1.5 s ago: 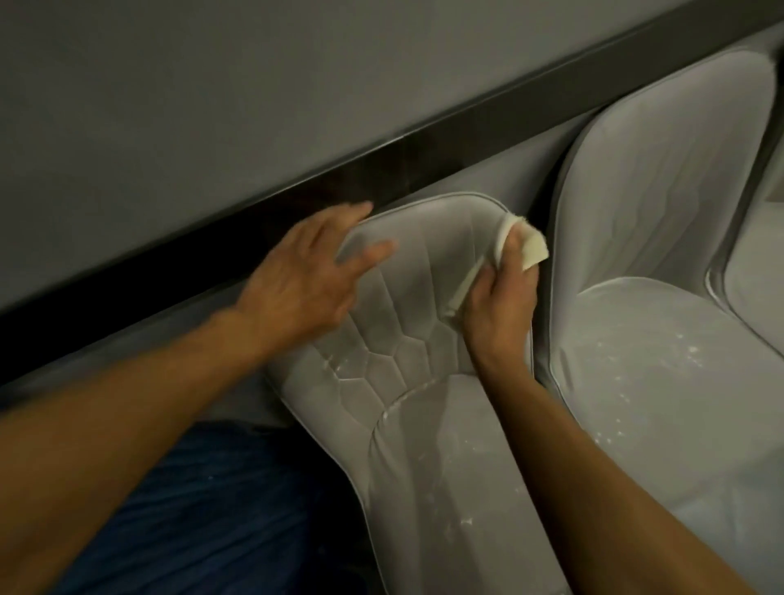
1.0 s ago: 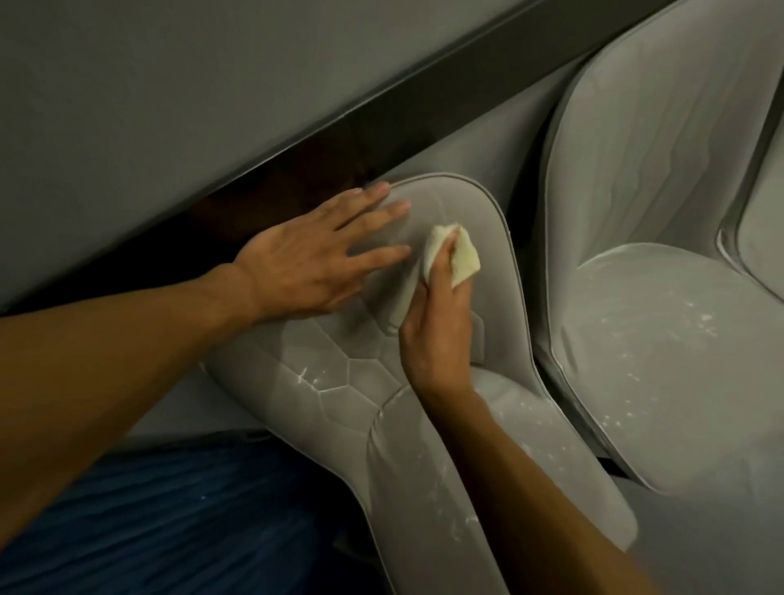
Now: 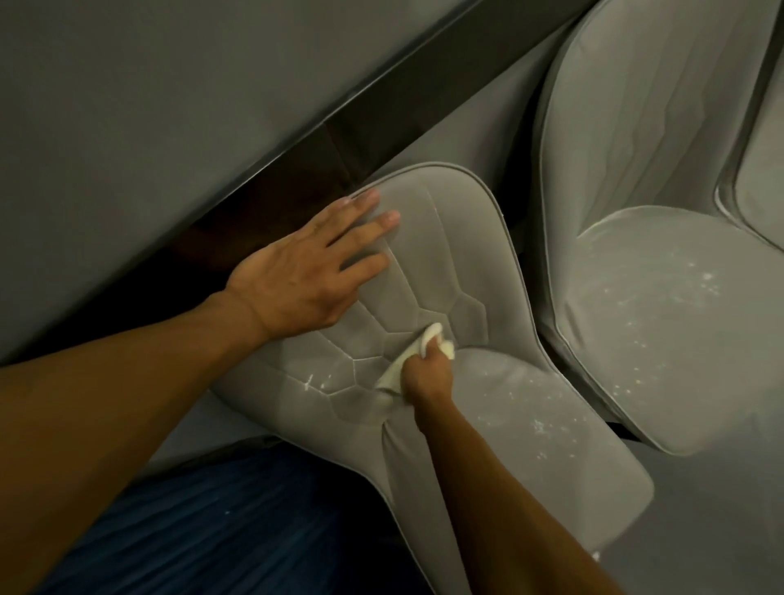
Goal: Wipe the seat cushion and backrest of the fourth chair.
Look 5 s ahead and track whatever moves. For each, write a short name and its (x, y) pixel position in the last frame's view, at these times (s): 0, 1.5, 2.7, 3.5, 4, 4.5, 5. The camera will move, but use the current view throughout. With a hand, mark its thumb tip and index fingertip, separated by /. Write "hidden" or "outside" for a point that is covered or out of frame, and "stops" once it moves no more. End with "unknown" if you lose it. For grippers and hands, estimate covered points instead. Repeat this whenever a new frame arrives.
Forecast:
pale yellow wiping cloth: (416, 355) (395, 305) (453, 323) (359, 423) (330, 427) (355, 455) (319, 411)
right hand: (415, 358)/(437, 332) (386, 306)/(407, 282) (455, 319)/(469, 308) (360, 409)/(362, 401) (332, 415)/(336, 394) (355, 441)/(361, 423) (312, 418)/(313, 379)

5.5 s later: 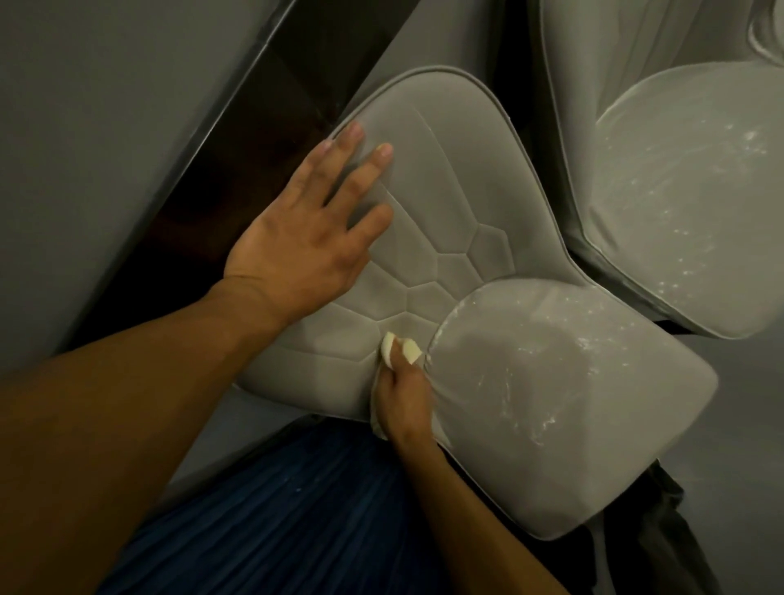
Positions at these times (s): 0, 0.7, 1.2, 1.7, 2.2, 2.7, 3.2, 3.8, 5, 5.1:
pale yellow wiping cloth: (394, 362) (339, 339) (343, 333) (375, 337) (399, 326) (413, 313) (413, 329) (418, 325) (439, 287) (435, 270)
right hand: (385, 358)/(391, 339) (335, 345)/(346, 297) (332, 344)/(344, 298) (366, 342)/(373, 304) (385, 331)/(391, 299) (408, 319)/(420, 296) (408, 330)/(416, 310) (420, 314)/(415, 316) (448, 281)/(448, 277) (433, 267)/(444, 251)

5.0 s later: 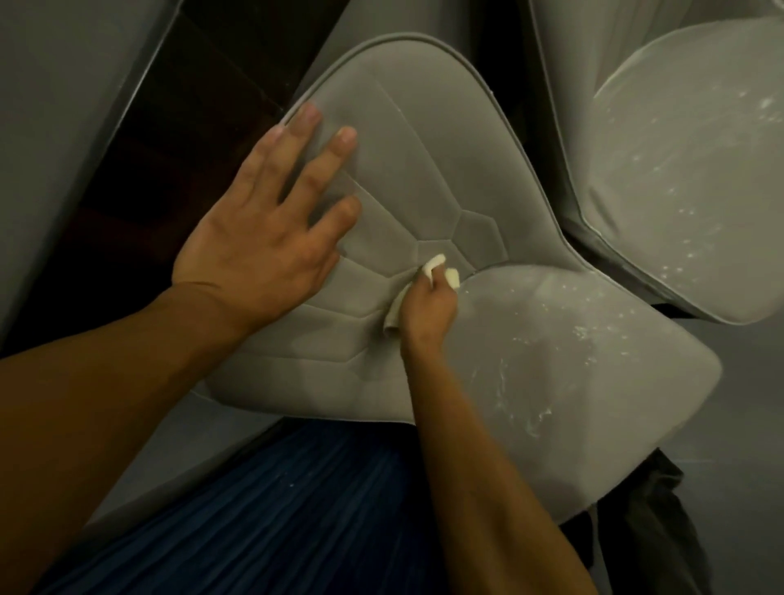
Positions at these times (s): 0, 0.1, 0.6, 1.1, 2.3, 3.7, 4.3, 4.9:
pale yellow wiping cloth: (426, 280) (420, 263) (412, 261) (397, 290) (463, 246) (420, 163) (385, 325) (396, 346)
right hand: (436, 274)/(436, 268) (416, 261)/(430, 242) (397, 269)/(419, 239) (396, 286)/(417, 255) (479, 226)/(479, 235) (412, 182)/(420, 167) (393, 319)/(398, 311) (394, 342)/(393, 340)

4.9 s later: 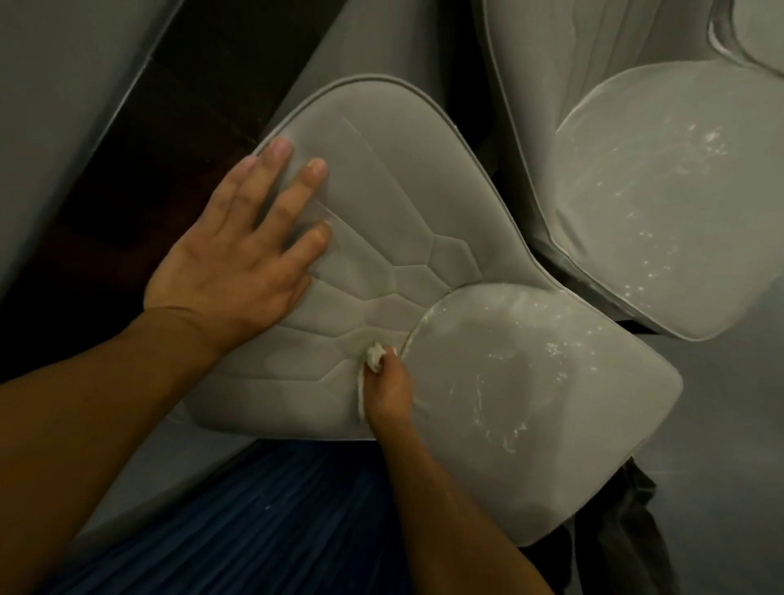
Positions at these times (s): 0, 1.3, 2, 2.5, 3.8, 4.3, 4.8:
pale yellow wiping cloth: (372, 363) (383, 342) (327, 353) (331, 351) (397, 280) (364, 285) (418, 340)
right hand: (370, 359)/(370, 358) (382, 339)/(380, 350) (324, 367)/(317, 351) (313, 360)/(321, 364) (404, 277)/(406, 260) (362, 291)/(361, 272) (420, 350)/(410, 337)

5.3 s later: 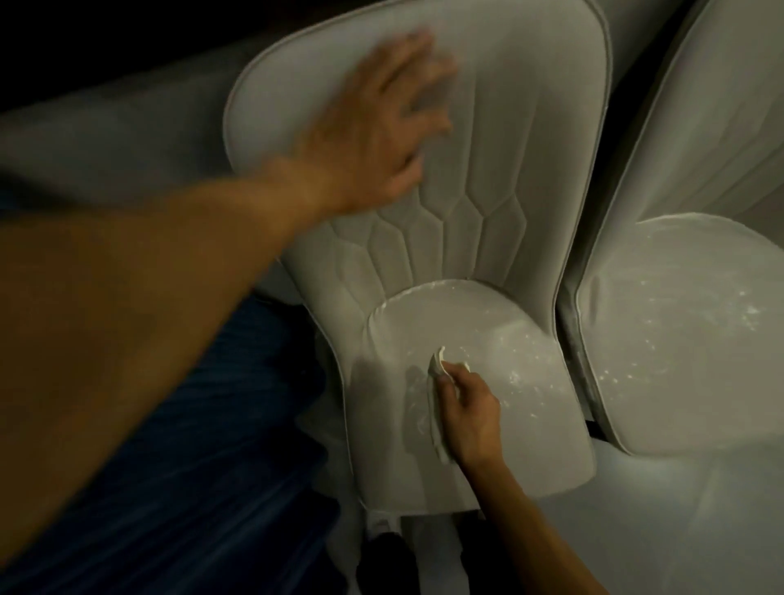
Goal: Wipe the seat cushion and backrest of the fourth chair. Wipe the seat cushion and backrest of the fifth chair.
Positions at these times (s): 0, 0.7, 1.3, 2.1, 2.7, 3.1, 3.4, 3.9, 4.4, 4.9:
pale yellow wiping cloth: (441, 380) (415, 319) (368, 321) (374, 325) (359, 321) (442, 303) (488, 295) (368, 311) (462, 287) (456, 308)
left hand: (414, 148)/(432, 124) (355, 385)/(358, 369) (375, 370)/(380, 347) (376, 371)/(383, 364) (377, 377)/(383, 368) (376, 381)/(383, 367) (376, 372)/(384, 369) (380, 384)/(385, 367) stops
right hand: (443, 376)/(433, 367) (414, 330)/(411, 324) (372, 324)/(370, 312) (374, 336)/(372, 329) (363, 341)/(359, 329) (434, 316)/(432, 302) (489, 310)/(494, 302) (377, 326)/(370, 313) (457, 294)/(467, 287) (456, 317)/(448, 311)

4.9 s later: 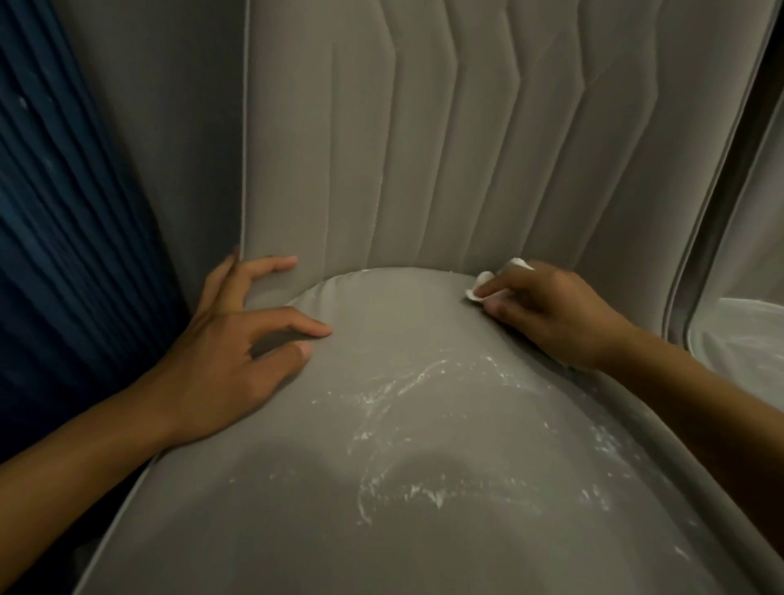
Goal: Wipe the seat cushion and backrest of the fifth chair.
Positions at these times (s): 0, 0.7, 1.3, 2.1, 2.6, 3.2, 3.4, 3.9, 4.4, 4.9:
pale yellow wiping cloth: (492, 283) (471, 270) (369, 304) (380, 255) (305, 301) (556, 308) (515, 286) (350, 279) (543, 331) (329, 282)
left hand: (305, 354)/(332, 337) (304, 349)/(331, 329) (306, 346)/(326, 332) (318, 355)/(329, 356) (307, 363)/(329, 354) (294, 330)/(315, 303) (297, 328)/(317, 310) (290, 324)/(316, 310) (281, 323)/(312, 297) (278, 324)/(312, 307)
right hand: (488, 302)/(475, 294) (481, 293)/(475, 256) (362, 310)/(365, 287) (374, 250)/(397, 261) (301, 305)/(310, 300) (557, 314)/(574, 337) (524, 292)/(531, 307) (352, 281)/(358, 275) (518, 282)/(522, 301) (328, 289)/(337, 284)

